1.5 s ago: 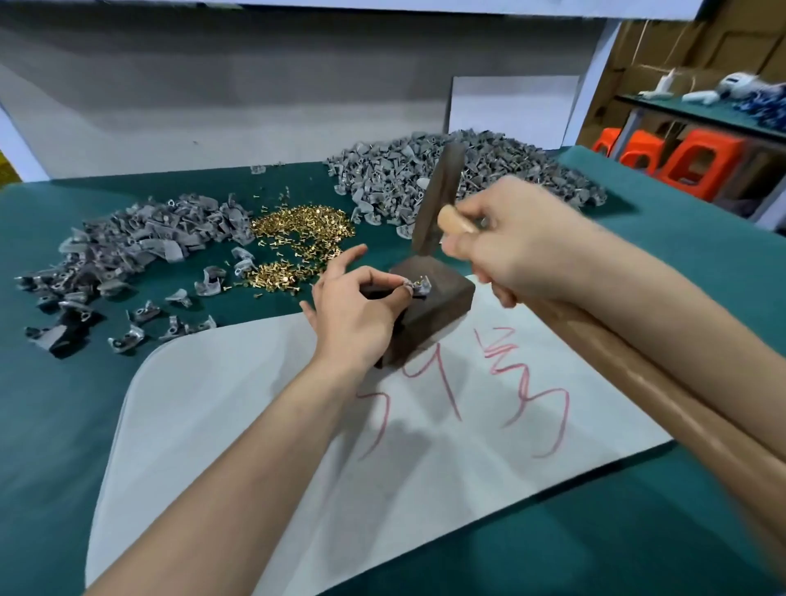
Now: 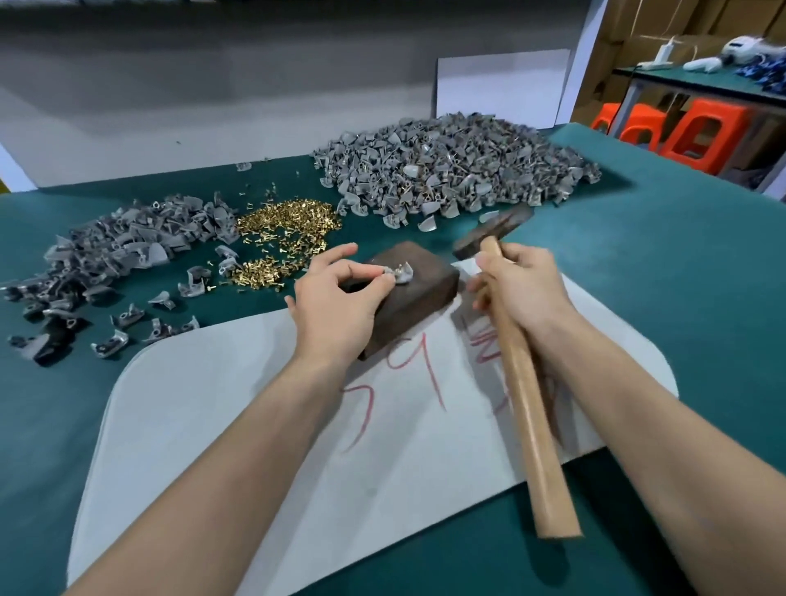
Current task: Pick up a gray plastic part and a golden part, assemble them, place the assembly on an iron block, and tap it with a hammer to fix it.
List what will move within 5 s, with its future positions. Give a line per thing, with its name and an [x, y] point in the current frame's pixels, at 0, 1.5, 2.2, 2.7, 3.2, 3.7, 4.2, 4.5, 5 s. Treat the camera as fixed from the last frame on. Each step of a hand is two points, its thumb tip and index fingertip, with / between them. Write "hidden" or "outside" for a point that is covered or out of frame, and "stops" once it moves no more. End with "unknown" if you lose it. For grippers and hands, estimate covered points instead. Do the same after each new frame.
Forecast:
wooden-handled hammer: [516, 356] [502, 365] [511, 375] stops
gray plastic part: hidden [231, 255] [265, 220] [417, 261] [403, 272] hidden hidden hidden [418, 270]
left hand: [390, 272]/[392, 271] [228, 239]/[221, 232] [275, 236]/[274, 222] [412, 266]/[423, 254] [348, 224]/[349, 201] [413, 258]/[414, 199] [422, 249]/[420, 213] [415, 233]/[421, 215] [408, 265]/[416, 260]
right hand: [480, 260]/[476, 275] [484, 259]/[480, 267] [471, 234]/[466, 214] [427, 269]/[429, 243] [425, 280]/[413, 276] [418, 266]/[408, 256] [418, 267]/[415, 260] [424, 254]/[427, 257] [424, 271]/[428, 272]

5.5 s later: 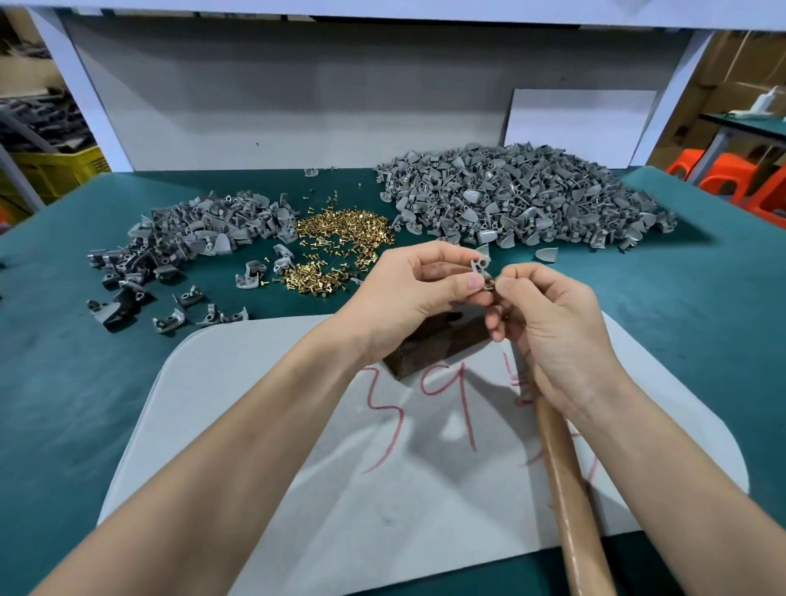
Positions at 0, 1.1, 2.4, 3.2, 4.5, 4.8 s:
gray plastic part: [481, 270] [482, 271] [483, 277] stops
left hand: [477, 286]/[483, 265] [482, 293]/[485, 268] [475, 298]/[481, 278] [480, 307]/[487, 290] [477, 305]/[485, 284] [478, 301]/[484, 280]
right hand: [490, 280]/[497, 284] [490, 278]/[491, 281] [488, 287]/[495, 291] [488, 296]/[495, 299] [485, 293]/[494, 296] [502, 281]/[496, 293]

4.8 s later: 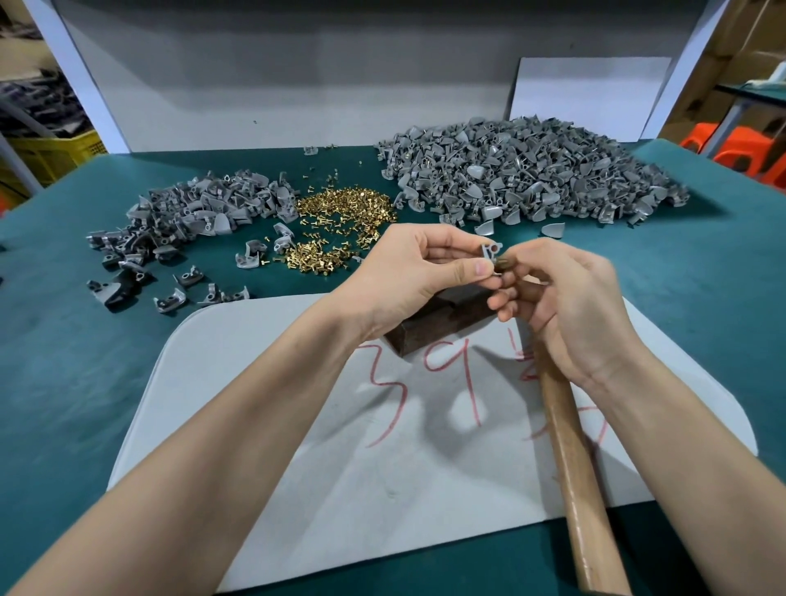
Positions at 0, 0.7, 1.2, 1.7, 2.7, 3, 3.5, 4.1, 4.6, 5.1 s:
wooden-handled hammer: [558, 398] [622, 376] [643, 370] [609, 375] [591, 380] [571, 413] [584, 406] [590, 428] [570, 407] [569, 422]
gray plastic part: [491, 254] [432, 269] [421, 284] [425, 281] [424, 282] [425, 286] [427, 284] [414, 270] [411, 266] [411, 263]
small golden pin: [496, 262] [451, 272] [422, 278] [425, 276] [423, 277] [422, 275] [419, 271] [416, 267] [421, 265] [426, 264]
left hand: [482, 275]/[488, 253] [429, 267]/[430, 266] [407, 279]/[418, 266] [411, 282]/[411, 278] [412, 280]/[411, 280] [411, 282]/[411, 283] [412, 281]/[414, 283] [404, 275]/[403, 270] [410, 271]/[418, 256] [411, 270]/[415, 256]
right hand: [508, 254]/[502, 265] [534, 309]/[552, 328] [470, 220]/[497, 264] [460, 242]/[486, 284] [444, 210]/[472, 253] [435, 230]/[460, 264] [452, 236]/[477, 267] [451, 247]/[477, 274] [462, 252]/[481, 283] [451, 250]/[476, 282]

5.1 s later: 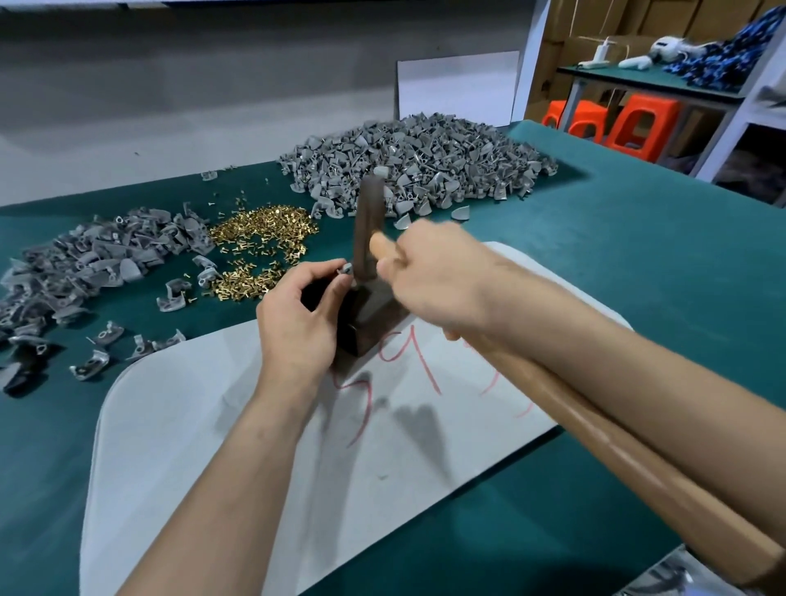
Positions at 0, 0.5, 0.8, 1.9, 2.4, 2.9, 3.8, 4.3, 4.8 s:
wooden-handled hammer: [510, 365] [542, 336] [517, 353] [488, 320] stops
gray plastic part: [346, 268] [349, 276] [349, 276] hidden hidden [356, 290] [359, 272] stops
left hand: [347, 274]/[348, 261] [344, 274]/[351, 264] [345, 274]/[351, 266] [359, 277]/[366, 261] [357, 274]/[363, 269] [351, 271]/[345, 275] [366, 288]/[361, 258] stops
right hand: [381, 248]/[410, 272] [439, 228]/[458, 238] [456, 267]/[470, 273] [353, 269]/[359, 264] [361, 268]/[357, 266] [357, 275]/[355, 276] [364, 268]/[364, 269] stops

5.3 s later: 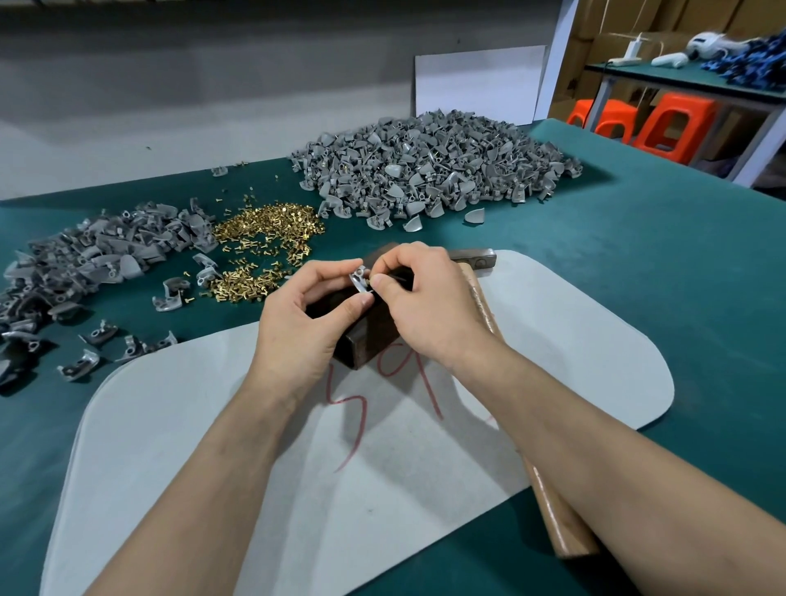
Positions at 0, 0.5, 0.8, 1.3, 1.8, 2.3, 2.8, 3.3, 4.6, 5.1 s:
wooden-handled hammer: [497, 335] [497, 335] [497, 335] [497, 335] [497, 335] [497, 335] [497, 335] [497, 335] [497, 357] [494, 347]
small golden pin: [367, 275] [368, 276] [368, 277] [367, 276] [369, 277] [372, 278] [367, 274] [359, 276] [353, 284] [358, 280]
left hand: [369, 300]/[363, 266] [370, 298]/[365, 265] [370, 299]/[365, 265] [369, 300]/[367, 266] [370, 300]/[366, 267] [369, 297]/[362, 266] [368, 296]/[364, 265] [365, 295]/[353, 271] [336, 294]/[340, 283] [345, 290]/[343, 285]
right hand: [369, 274]/[363, 277] [371, 274]/[366, 277] [374, 272]/[364, 275] [372, 274]/[363, 279] [371, 276]/[361, 281] [383, 268]/[364, 274] [376, 268]/[366, 275] [458, 300]/[505, 297] [393, 271]/[414, 291] [373, 234]/[395, 258]

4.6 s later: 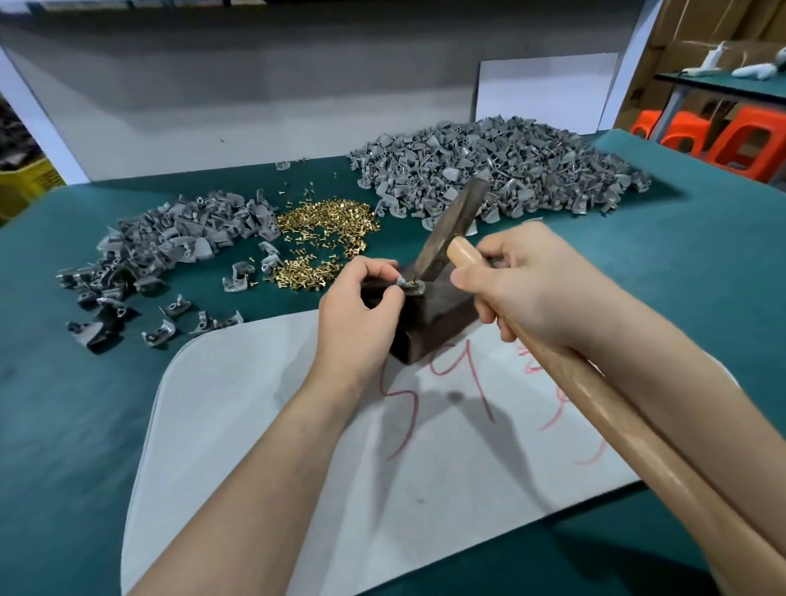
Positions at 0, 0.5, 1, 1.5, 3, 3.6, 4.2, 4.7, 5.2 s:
wooden-handled hammer: [565, 366] [569, 355] [581, 364] [591, 363] [597, 386] [606, 365] [595, 365] [603, 395] [592, 381]
gray plastic part: [411, 286] [417, 284] [419, 284] [420, 294] [428, 294] [427, 289] [426, 288] [419, 288] [426, 286]
small golden pin: [411, 281] [416, 278] [418, 279] hidden [428, 290] [425, 284] stops
left hand: [393, 290]/[401, 279] [402, 287]/[403, 282] [403, 285]/[406, 287] [395, 286]/[401, 287] [419, 292]/[415, 291] [411, 291]/[417, 294] stops
right hand: [455, 272]/[475, 294] [442, 234]/[464, 258] [445, 232]/[474, 245] [446, 243]/[477, 252] [458, 266]/[490, 286] [456, 222]/[486, 245] [447, 237]/[479, 251] [445, 264]/[473, 274] [449, 241]/[473, 268]

